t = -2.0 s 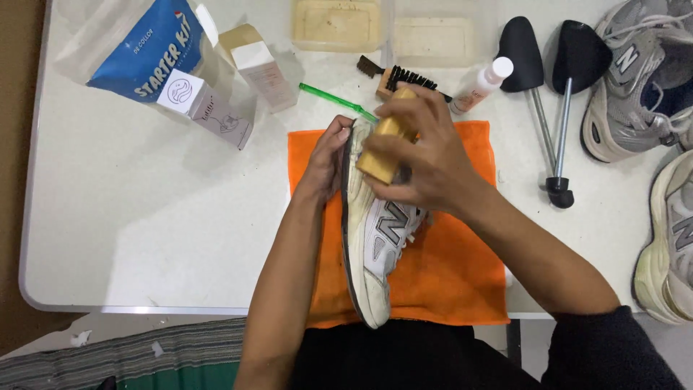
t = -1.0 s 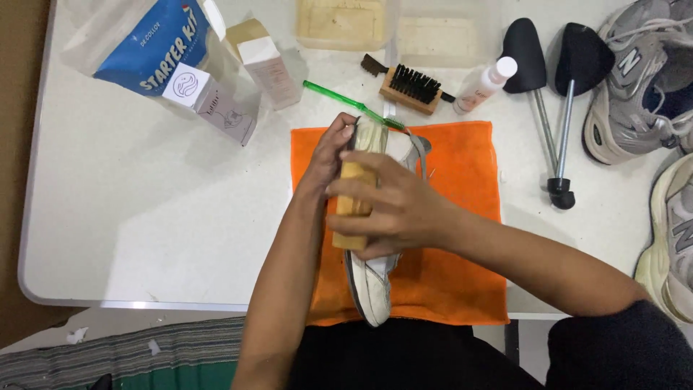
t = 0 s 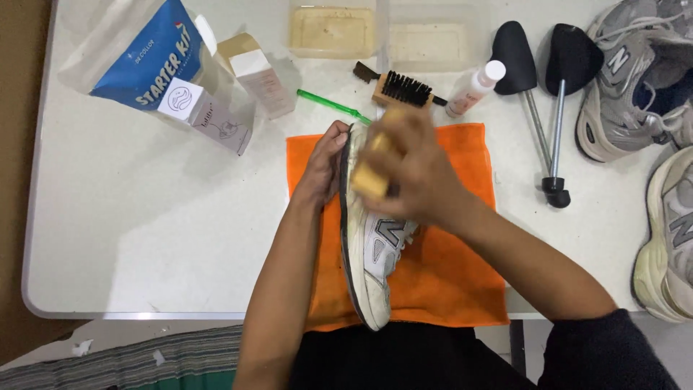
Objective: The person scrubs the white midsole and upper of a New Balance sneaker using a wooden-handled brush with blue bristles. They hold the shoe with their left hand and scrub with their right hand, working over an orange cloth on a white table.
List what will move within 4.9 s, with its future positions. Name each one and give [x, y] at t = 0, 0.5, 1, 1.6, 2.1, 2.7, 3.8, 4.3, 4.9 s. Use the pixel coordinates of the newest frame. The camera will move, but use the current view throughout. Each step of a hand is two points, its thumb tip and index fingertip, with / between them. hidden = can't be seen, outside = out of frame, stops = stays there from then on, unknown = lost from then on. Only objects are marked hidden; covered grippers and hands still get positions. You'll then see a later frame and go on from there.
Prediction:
wooden brush with blue bristles: [379, 158] [375, 163] [356, 199] [376, 144] [363, 179] [373, 99] [361, 92] [375, 103] [372, 98]
left hand: [345, 135]/[352, 138] [344, 132]/[351, 137] [337, 136]/[348, 137] [340, 134]/[350, 137] [341, 136]/[348, 139] [342, 136]/[350, 138] [354, 151]/[362, 122] [353, 150]/[358, 138] [358, 153]/[357, 141]
right hand: [356, 193]/[358, 156] [351, 203]/[356, 164] [345, 250]/[328, 213] [361, 194]/[356, 147] [356, 232]/[336, 194] [362, 105]/[358, 91] [343, 119]/[343, 84] [359, 127]/[358, 92] [352, 125]/[356, 84]

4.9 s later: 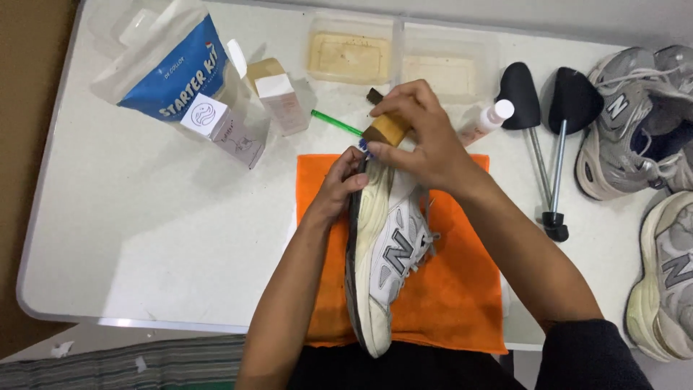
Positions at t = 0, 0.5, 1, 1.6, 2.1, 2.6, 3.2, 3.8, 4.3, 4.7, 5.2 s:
white and grey New Balance sneaker: [387, 247] [385, 247] [385, 249] [372, 267] [376, 252] [381, 249] [381, 253] [459, 302] [420, 229] [422, 233] [392, 220]
wooden brush with blue bristles: [388, 127] [401, 124] [405, 151] [378, 215] [377, 183] [386, 147] [499, 173] [598, 362] [451, 361] [452, 365] [446, 231]
left hand: [367, 175]/[366, 163] [361, 174]/[363, 163] [361, 174]/[365, 163] [358, 175]/[366, 164] [351, 176]/[364, 164] [347, 178]/[361, 164] [350, 191]/[352, 165] outside/[449, 288] [355, 167]/[398, 209] [399, 202]/[403, 192] [375, 225]/[376, 167]
right hand: [366, 151]/[372, 112] [380, 148]/[385, 119] [388, 179]/[387, 142] [366, 261]/[354, 226] [361, 228]/[354, 188] [366, 170]/[368, 137] [534, 174]/[493, 128] outside/[495, 254] outside/[397, 313] outside/[398, 338] [445, 265]/[439, 196]

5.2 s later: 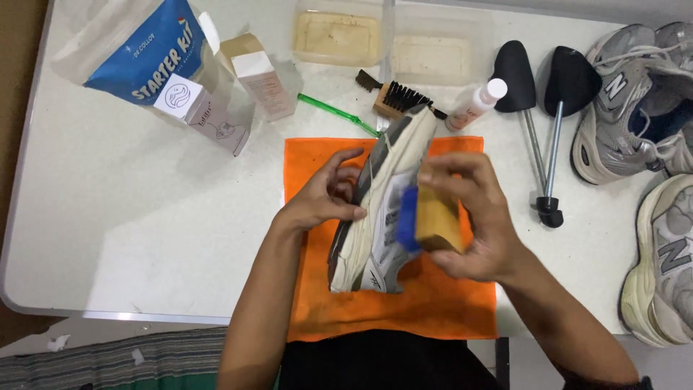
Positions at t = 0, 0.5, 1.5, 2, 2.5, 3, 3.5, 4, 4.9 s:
white and grey New Balance sneaker: [381, 208] [382, 207] [379, 224] [389, 236] [386, 233] [387, 230] [386, 227] [391, 230] [393, 219]
wooden brush with blue bristles: [431, 217] [437, 178] [382, 185] [418, 151] [402, 162] [416, 171] [405, 174] [398, 140] [365, 283]
left hand: [363, 213]/[364, 154] [364, 155]/[381, 146] [364, 163]/[375, 140] [376, 172]/[396, 143] [378, 97]/[411, 117] [383, 104]/[414, 127] [389, 107]/[411, 129] [378, 105]/[388, 142] [382, 111]/[407, 135]
right hand: [430, 252]/[425, 181] [439, 216]/[433, 136] [366, 242]/[364, 185] [398, 188]/[406, 121] [393, 199]/[388, 136] [414, 196]/[423, 150] [394, 217]/[405, 156] [386, 170]/[377, 124] [367, 335]/[338, 299]

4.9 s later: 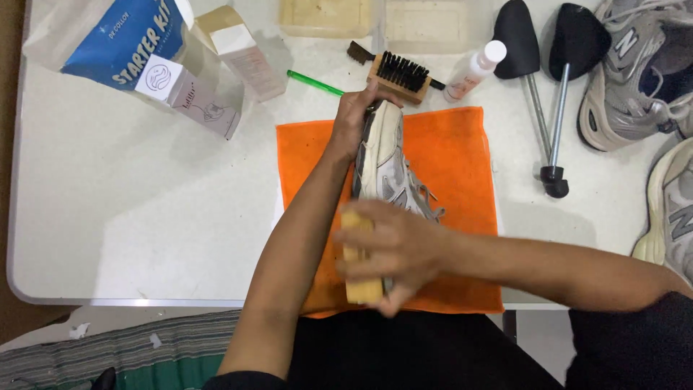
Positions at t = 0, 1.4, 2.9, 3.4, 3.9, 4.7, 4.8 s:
white and grey New Balance sneaker: [390, 193] [387, 212] [384, 212] [382, 224] [382, 221] [381, 228] [384, 191]
wooden brush with blue bristles: [362, 258] [381, 120] [384, 147] [378, 172] [374, 163] [377, 194] [369, 246]
left hand: [373, 80]/[401, 105] [376, 89]/[369, 115] [391, 76]/[385, 113] [387, 82]/[399, 100] [380, 87]/[382, 115] [385, 86]/[399, 111] [386, 87]/[400, 108]
right hand: [365, 309]/[335, 274] [368, 160]/[360, 120] [381, 194]/[387, 159] [373, 212]/[375, 180] [368, 213]/[347, 170] [365, 242]/[350, 203] [385, 308]/[343, 256]

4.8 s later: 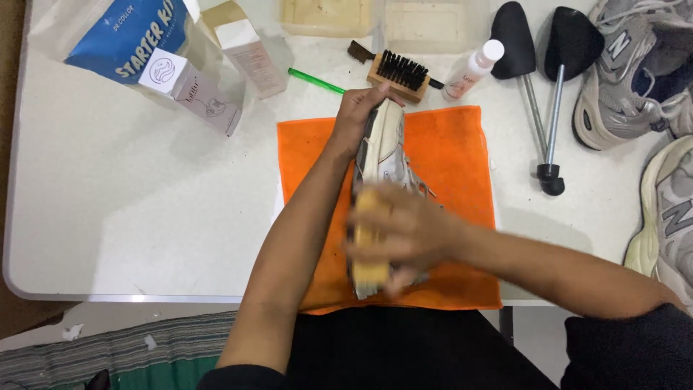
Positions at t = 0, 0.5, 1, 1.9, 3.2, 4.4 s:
white and grey New Balance sneaker: [386, 186] [384, 191] [385, 213] [390, 201] [385, 219] [385, 207]
wooden brush with blue bristles: [371, 238] [382, 247] [382, 179] [390, 78] [376, 161] [378, 201]
left hand: [388, 83]/[402, 104] [387, 84]/[400, 104] [378, 83]/[405, 105] [360, 81]/[387, 83] [376, 87]/[409, 101] [380, 81]/[406, 100]
right hand: [388, 299]/[345, 248] [401, 294]/[358, 268] [382, 234]/[358, 198] [380, 78]/[371, 68] [362, 215]/[354, 169] [375, 256]/[361, 210]

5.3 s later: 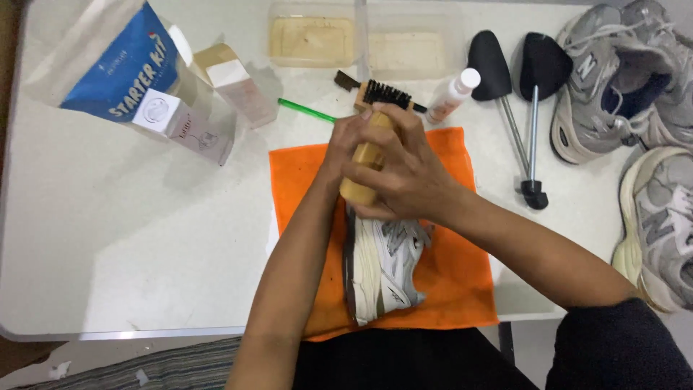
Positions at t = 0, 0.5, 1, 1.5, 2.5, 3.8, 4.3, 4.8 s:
white and grey New Balance sneaker: [382, 232] [379, 226] [379, 225] [380, 231] [375, 219] [381, 227] stops
wooden brush with blue bristles: [366, 160] [354, 213] [352, 233] [368, 168] [358, 230] [388, 144] [384, 139] [391, 151]
right hand: [341, 197]/[342, 163] [351, 264]/[337, 230] [349, 277]/[328, 244] [352, 209]/[347, 178] [353, 279]/[339, 242] [369, 181]/[374, 144] [369, 180]/[378, 136] [370, 199]/[391, 150]

